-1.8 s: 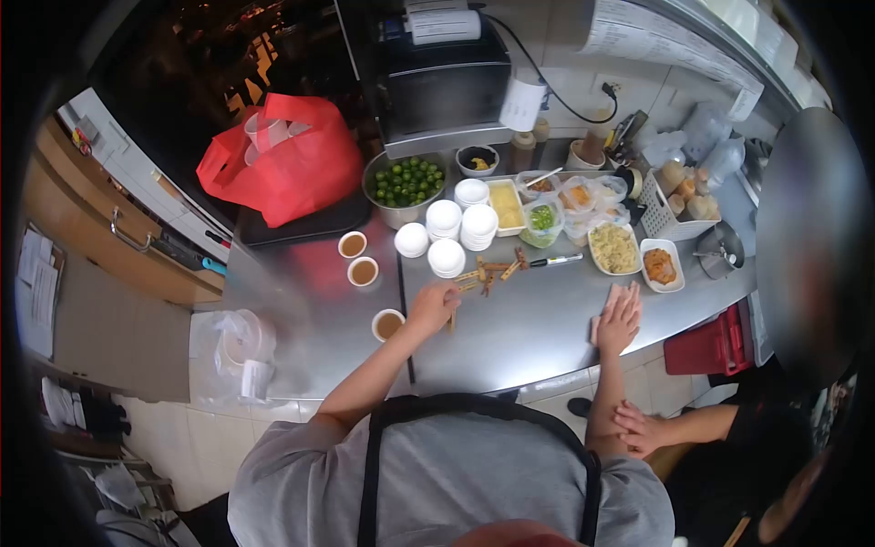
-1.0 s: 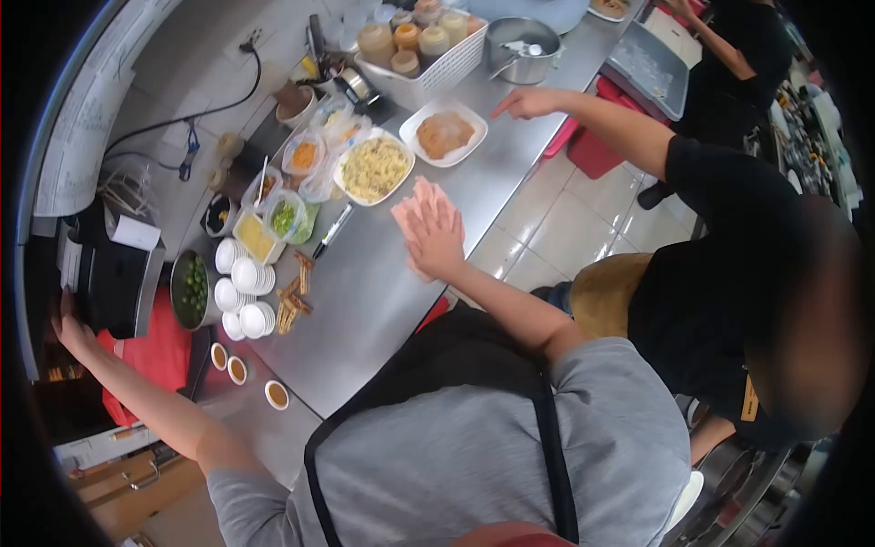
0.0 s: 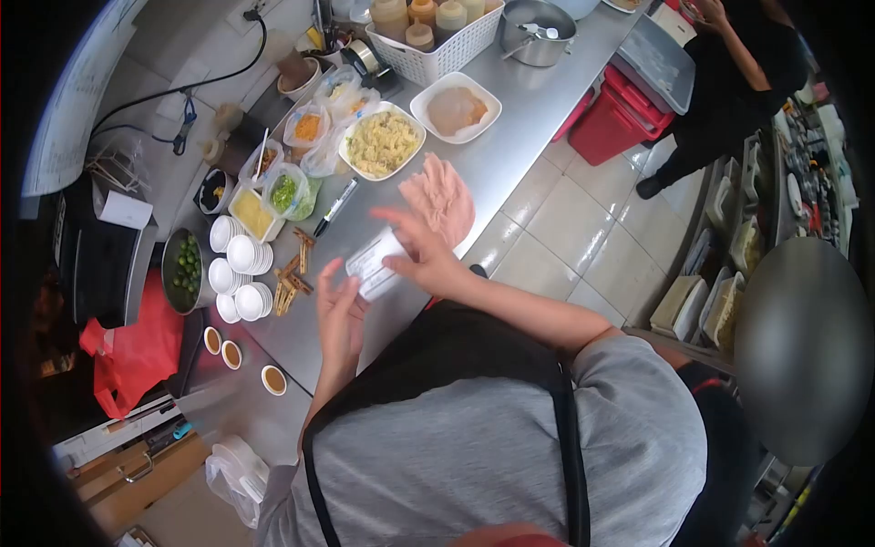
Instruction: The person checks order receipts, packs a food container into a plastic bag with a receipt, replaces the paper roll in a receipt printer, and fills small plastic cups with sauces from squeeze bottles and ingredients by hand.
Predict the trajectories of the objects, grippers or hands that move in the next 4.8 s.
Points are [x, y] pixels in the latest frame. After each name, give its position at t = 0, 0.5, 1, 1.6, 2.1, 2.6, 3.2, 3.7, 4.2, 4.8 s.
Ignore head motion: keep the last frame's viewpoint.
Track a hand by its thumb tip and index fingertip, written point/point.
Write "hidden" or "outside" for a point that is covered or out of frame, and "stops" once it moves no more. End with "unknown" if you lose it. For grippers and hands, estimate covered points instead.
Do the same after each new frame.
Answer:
small order receipt: [377, 263] outside hidden hidden hidden hidden hidden hidden hidden hidden
small order receipt: [369, 273] [360, 116] [388, 142] [656, 105] hidden hidden hidden hidden hidden hidden
left hand: [353, 276]/[345, 257] [369, 123]/[345, 100] [401, 146]/[370, 126] [527, 164]/[523, 150] [524, 243]/[519, 242] [603, 213]/[593, 208] [562, 251]/[551, 247] [498, 288]/[487, 284] [446, 145]/[432, 146] [452, 134]/[435, 129]
right hand: [386, 261]/[374, 207] outside unknown

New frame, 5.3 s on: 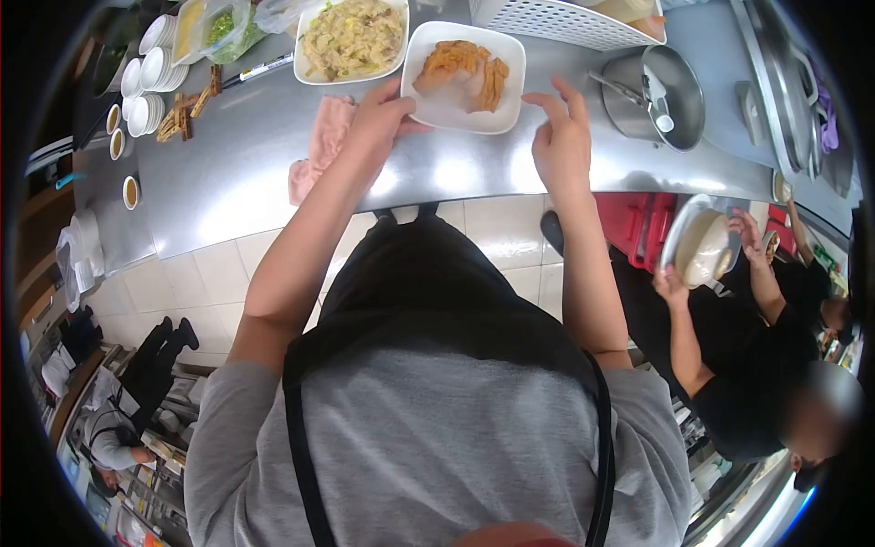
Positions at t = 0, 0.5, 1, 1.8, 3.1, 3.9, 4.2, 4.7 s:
pink cloth: [323, 148] [323, 148] [323, 148] [323, 148] [261, 65] [474, 249] [506, 235] [392, 222]
white plate of sliced fried meat: [462, 77] [322, 167] [196, 252] [213, 241] [151, 251] [229, 106] stops
white plate of fried chicken pieces: [752, 166] [752, 166] [752, 166] [752, 166] [752, 166] [752, 166] [382, 144] [350, 162]
left hand: [416, 99]/[425, 78] [252, 208]/[272, 163] [162, 281]/[168, 241] [182, 266]/[188, 233] [148, 283]/[147, 259] [213, 147]/[222, 135] [332, 188]/[348, 160] [296, 221]/[313, 167]
right hand: [543, 122]/[528, 99] [426, 202]/[387, 201] [293, 321]/[268, 323] [344, 327]/[351, 328] [232, 77]/[249, 46] [469, 258]/[488, 244] [521, 244]/[529, 235] [387, 171]/[360, 149]

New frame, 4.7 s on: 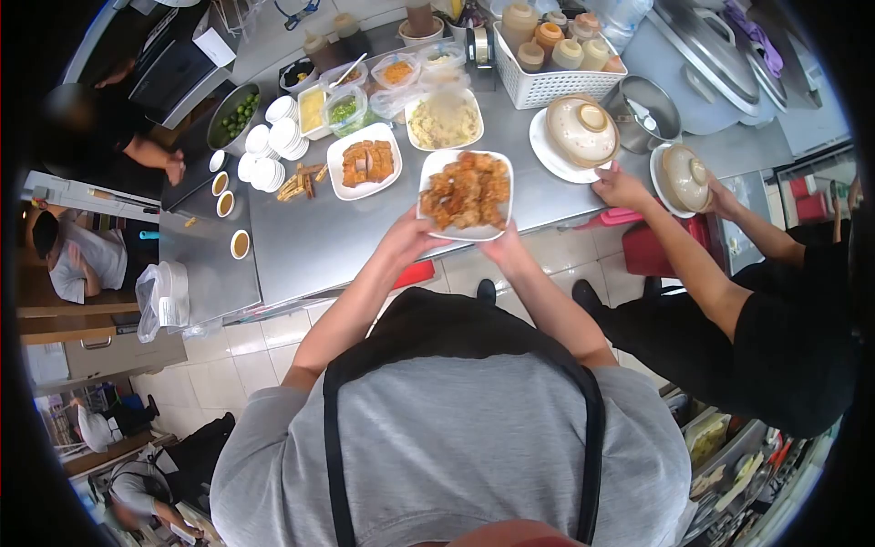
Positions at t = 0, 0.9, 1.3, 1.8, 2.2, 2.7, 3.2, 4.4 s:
pink cloth: [498, 246] [385, 215] [399, 221] stops
white plate of fried chicken pieces: [466, 194] [303, 214] stops
lidded clay pot on a white plate: [578, 133] [578, 133] [578, 133] [507, 164] [507, 168] [508, 175] [510, 176] [202, 291]
left hand: [438, 225]/[443, 195] [287, 248]/[279, 242] [524, 170]/[524, 133] [518, 139]/[514, 111] [499, 140]/[485, 120] [473, 150]/[477, 150] [473, 155]/[467, 156] [191, 314]/[201, 308]
right hand: [495, 192]/[473, 183] [392, 231]/[378, 208] [536, 222]/[534, 216] [570, 215]/[568, 212] [556, 164]/[554, 157] [554, 173]/[550, 169] [549, 182]/[547, 170] [193, 260]/[197, 261]

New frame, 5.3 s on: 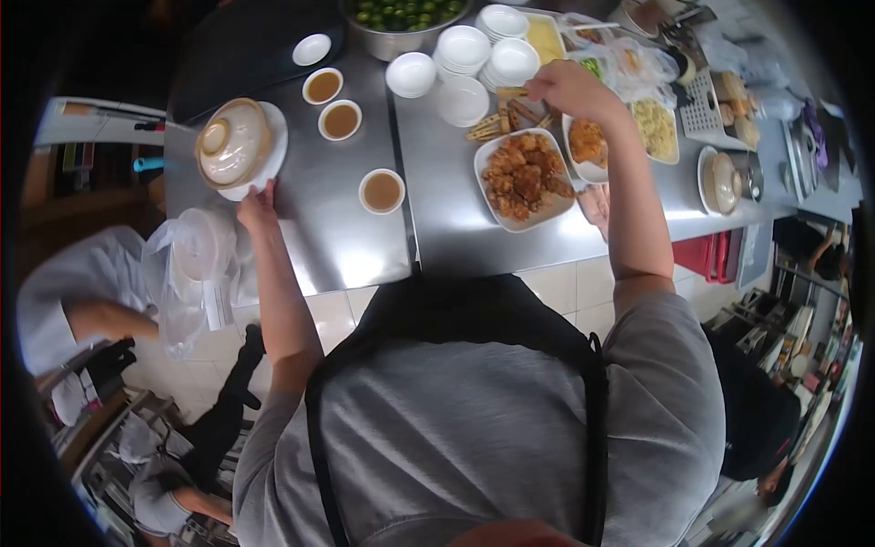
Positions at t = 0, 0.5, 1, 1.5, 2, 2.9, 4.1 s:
lidded clay pot on a white plate: [238, 145] [221, 137] [190, 148] stops
lidded clay pot on a white plate: [719, 182] [719, 182] [718, 184] [716, 200] [696, 185] [284, 239] [263, 140]
left hand: [252, 184]/[253, 181] [253, 172]/[256, 170] [694, 185]/[687, 173] [715, 176]/[717, 171] [688, 170]/[667, 150] [257, 291]/[265, 276] [267, 185]/[266, 180]
right hand: [526, 85]/[530, 87] [727, 188]/[724, 185] [741, 202]/[732, 194] [731, 223]/[726, 215] [735, 206]/[724, 188] [286, 140]/[285, 128] [567, 172]/[568, 157]

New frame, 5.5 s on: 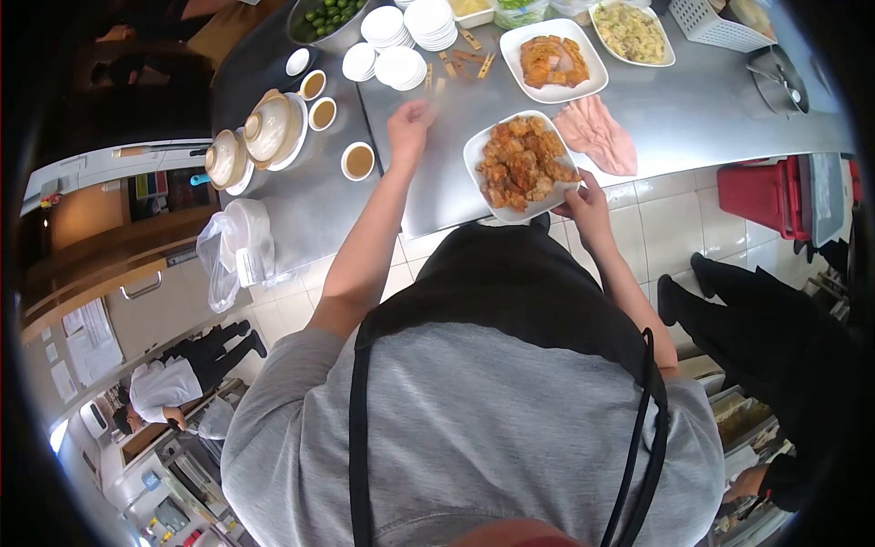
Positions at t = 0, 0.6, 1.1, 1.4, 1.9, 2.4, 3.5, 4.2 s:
wooden clothespin: [437, 92] [415, 157] [232, 104] [241, 126] [254, 133] [250, 129] hidden hidden
left hand: [434, 104]/[427, 100] [424, 163]/[407, 140] [302, 232]/[298, 229] [295, 234]/[293, 232] [286, 242]/[282, 239] [285, 241]/[282, 238] unknown
right hand: [566, 186]/[568, 165] [430, 162]/[405, 141] [225, 92]/[224, 90] [229, 121]/[229, 119] [248, 131]/[248, 130] [240, 122]/[238, 122] unknown

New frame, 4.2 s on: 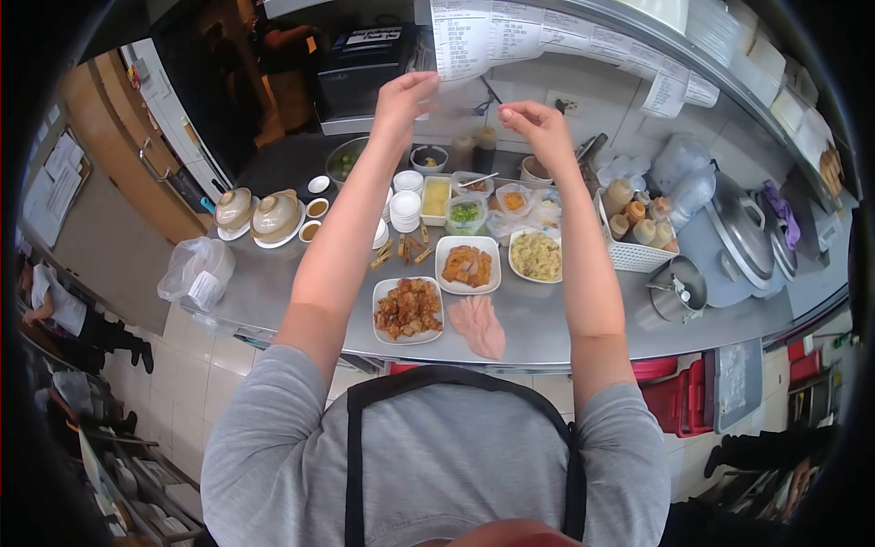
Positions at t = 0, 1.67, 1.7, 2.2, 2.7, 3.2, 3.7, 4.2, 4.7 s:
pink cloth: [477, 325] [477, 325] [477, 325] [477, 325] [477, 325] [479, 322] [566, 317] [561, 295] [583, 348]
white plate of fried chicken pieces: [409, 309] [409, 309] [409, 309] [409, 309] [409, 309] [409, 308] [403, 311] [459, 309] [546, 325]
long order receipt: [461, 41] outside outside hidden hidden hidden hidden hidden hidden
left hand: [435, 75]/[439, 73] outside outside outside [264, 44]/[267, 27] [382, 278]/[383, 274] [370, 297]/[382, 291] [421, 292]/[433, 286] [512, 310]/[522, 303]
right hand: [507, 110]/[503, 106] [565, 198]/[559, 197] [565, 198]/[559, 197] [644, 62]/[648, 55] [629, 19]/[636, 20] [502, 326]/[499, 308] [561, 317]/[562, 301] [552, 287]/[561, 272] [598, 329]/[581, 321]

